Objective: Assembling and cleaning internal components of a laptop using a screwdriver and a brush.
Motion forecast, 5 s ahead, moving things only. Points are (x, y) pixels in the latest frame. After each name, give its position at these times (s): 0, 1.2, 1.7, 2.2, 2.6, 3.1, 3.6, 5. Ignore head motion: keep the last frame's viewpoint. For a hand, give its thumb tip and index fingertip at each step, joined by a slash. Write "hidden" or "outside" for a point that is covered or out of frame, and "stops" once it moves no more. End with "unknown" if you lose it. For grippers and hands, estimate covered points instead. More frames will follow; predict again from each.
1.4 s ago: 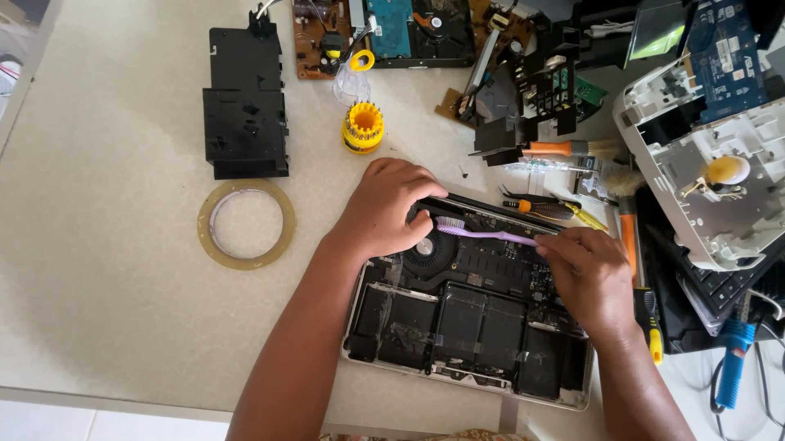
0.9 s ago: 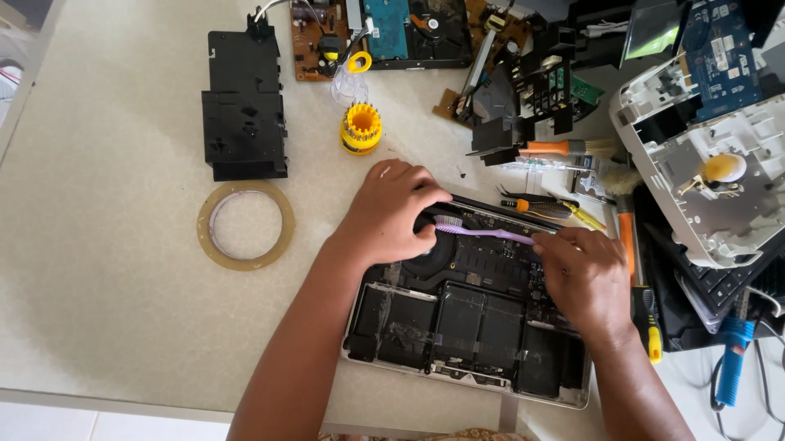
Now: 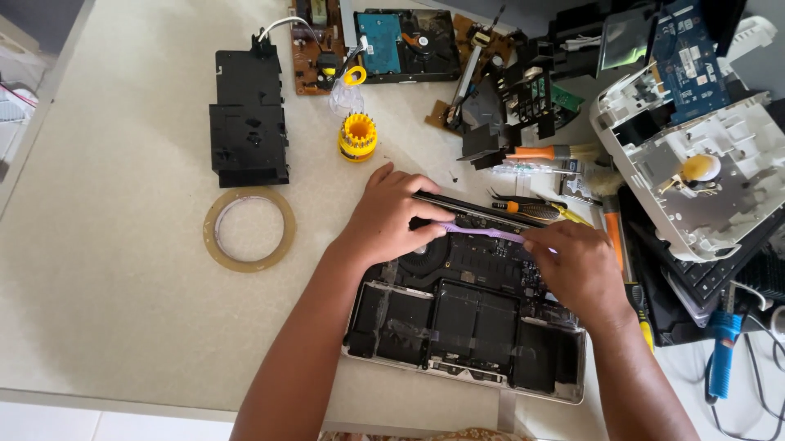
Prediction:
purple toothbrush: (503, 235) (502, 239) (501, 239) (497, 237) (496, 238) (499, 239) (482, 235) (501, 219)
left hand: (442, 231)/(448, 216) (448, 226)/(445, 217) (448, 226)/(446, 219) (442, 227)/(446, 206) (441, 228)/(444, 203) (450, 216)/(445, 179) (422, 183)/(439, 162) (431, 191)/(443, 170)
right hand: (532, 243)/(525, 233) (462, 272)/(447, 238) (464, 274)/(446, 243) (511, 245)/(503, 236) (515, 244)/(505, 235) (514, 244)/(506, 238) (507, 239)/(495, 232) (538, 225)/(516, 219)

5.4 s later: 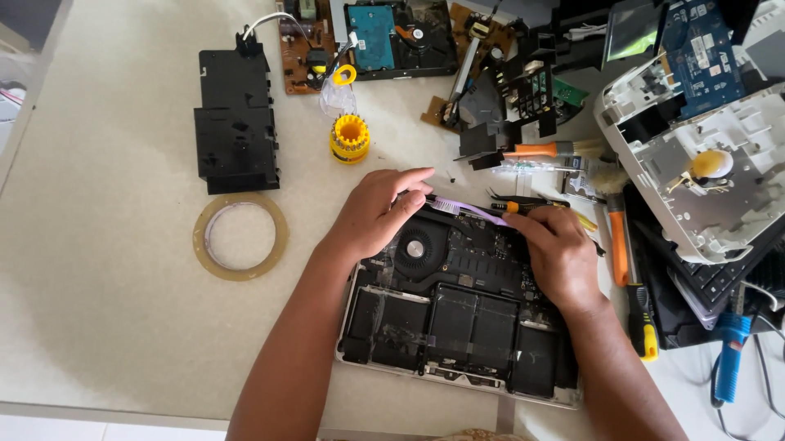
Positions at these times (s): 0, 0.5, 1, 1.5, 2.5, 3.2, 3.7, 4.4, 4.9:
purple toothbrush: (495, 219) (494, 218) (493, 223) (492, 225) (495, 225) (480, 214) stops
left hand: (422, 195)/(435, 170) (438, 217)/(436, 172) (429, 228)/(439, 181) stops
right hand: (533, 223)/(512, 219) (529, 222)/(505, 215) (509, 234)/(504, 221) (511, 230)/(498, 220) (513, 228)/(498, 216) (505, 215)/(486, 210) (502, 219)/(479, 210) stops

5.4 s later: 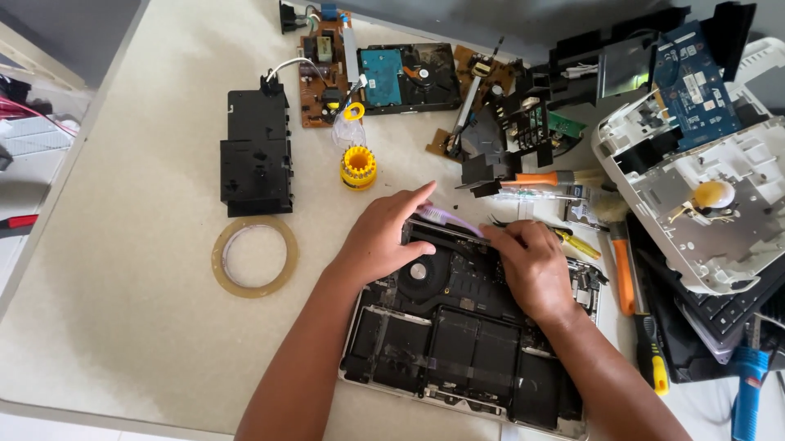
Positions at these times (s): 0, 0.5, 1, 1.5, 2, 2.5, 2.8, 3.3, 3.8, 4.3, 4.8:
purple toothbrush: (478, 233) (481, 233) (482, 236) (482, 248) (480, 252) (471, 255) (491, 256) (502, 262) (517, 250) (516, 250) (490, 264)
left hand: (428, 249)/(434, 181) (403, 225)/(422, 177) (405, 226)/(422, 184) (408, 223)/(423, 190) (411, 225)/(422, 195) (415, 221)/(424, 198) (416, 220)/(422, 202) (415, 221)/(424, 200) (414, 219)/(424, 199) (409, 234)/(426, 205) (408, 236)/(423, 199)
right hand: (505, 238)/(486, 229) (499, 238)/(487, 231) (496, 239)/(489, 228) (500, 246)/(490, 241) (511, 255)/(483, 248) (494, 263)/(473, 255) (518, 264)/(500, 255) (521, 268)/(510, 264) (521, 256)/(524, 243) (520, 255)/(523, 243) (517, 267)/(505, 262)

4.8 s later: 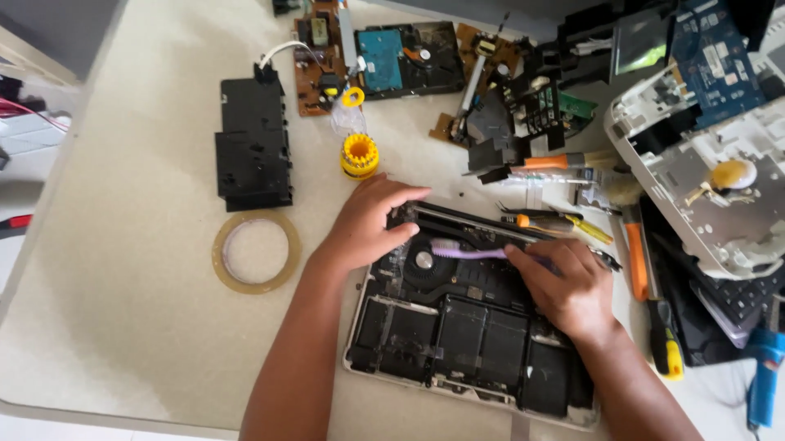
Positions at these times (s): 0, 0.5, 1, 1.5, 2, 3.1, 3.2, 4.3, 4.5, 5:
purple toothbrush: (498, 254) (501, 248) (634, 231) (600, 301) (506, 232) (553, 256) (526, 248) (612, 310) (602, 306) (515, 300)
left hand: (413, 227)/(428, 188) (420, 233)/(431, 192) (424, 233)/(433, 193) (433, 223)/(436, 197) (415, 207)/(429, 199) (427, 214)/(432, 202) (427, 213)/(431, 202) (429, 222)/(433, 195) stops
right hand: (527, 256)/(513, 252) (520, 255)/(510, 250) (653, 252)/(656, 236) (615, 306)/(621, 300) (520, 243)/(524, 239) (568, 267)/(569, 264) (541, 257)/(543, 253) (620, 330)/(622, 330) (605, 325)/(600, 323) (534, 304)/(530, 303)

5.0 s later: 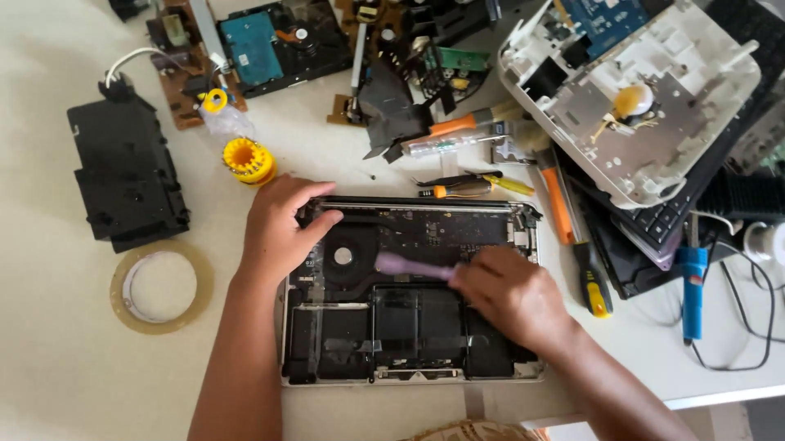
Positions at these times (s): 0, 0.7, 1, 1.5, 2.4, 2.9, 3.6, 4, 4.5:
purple toothbrush: (446, 273) (471, 233) (506, 223) (474, 225) (480, 227) (472, 226) (482, 228) (494, 238) (488, 259)
right hand: (465, 274)/(461, 273) (503, 241)/(512, 224) (548, 217)/(554, 213) (516, 227)/(530, 221) (523, 226)/(538, 217) (516, 234)/(522, 220) (536, 227)/(541, 216) (549, 224)/(558, 213) (541, 235)/(541, 225)

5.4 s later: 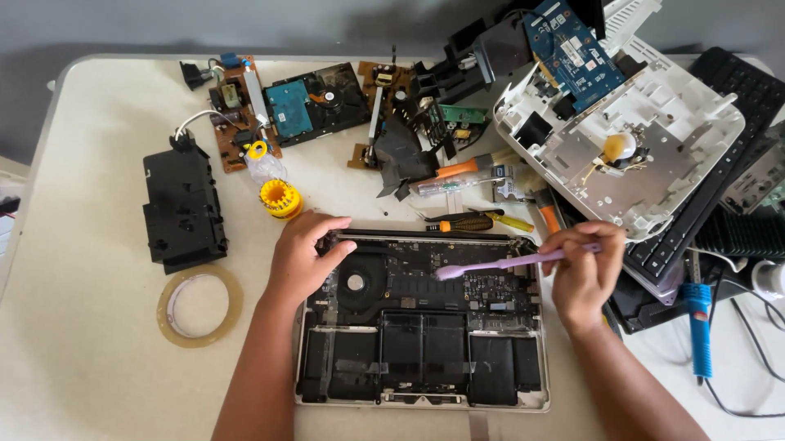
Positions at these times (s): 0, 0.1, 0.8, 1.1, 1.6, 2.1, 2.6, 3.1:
purple toothbrush: (516, 261) (489, 267) (484, 250) (467, 249) (486, 247) (479, 246) (506, 242) (485, 251)
right hand: (569, 244)/(582, 230) (545, 251)/(552, 239) (536, 245)/(524, 249) (519, 250)/(514, 246) (543, 240)/(536, 240) (540, 251)/(528, 250) (561, 248)/(558, 242) (534, 254)/(521, 252)

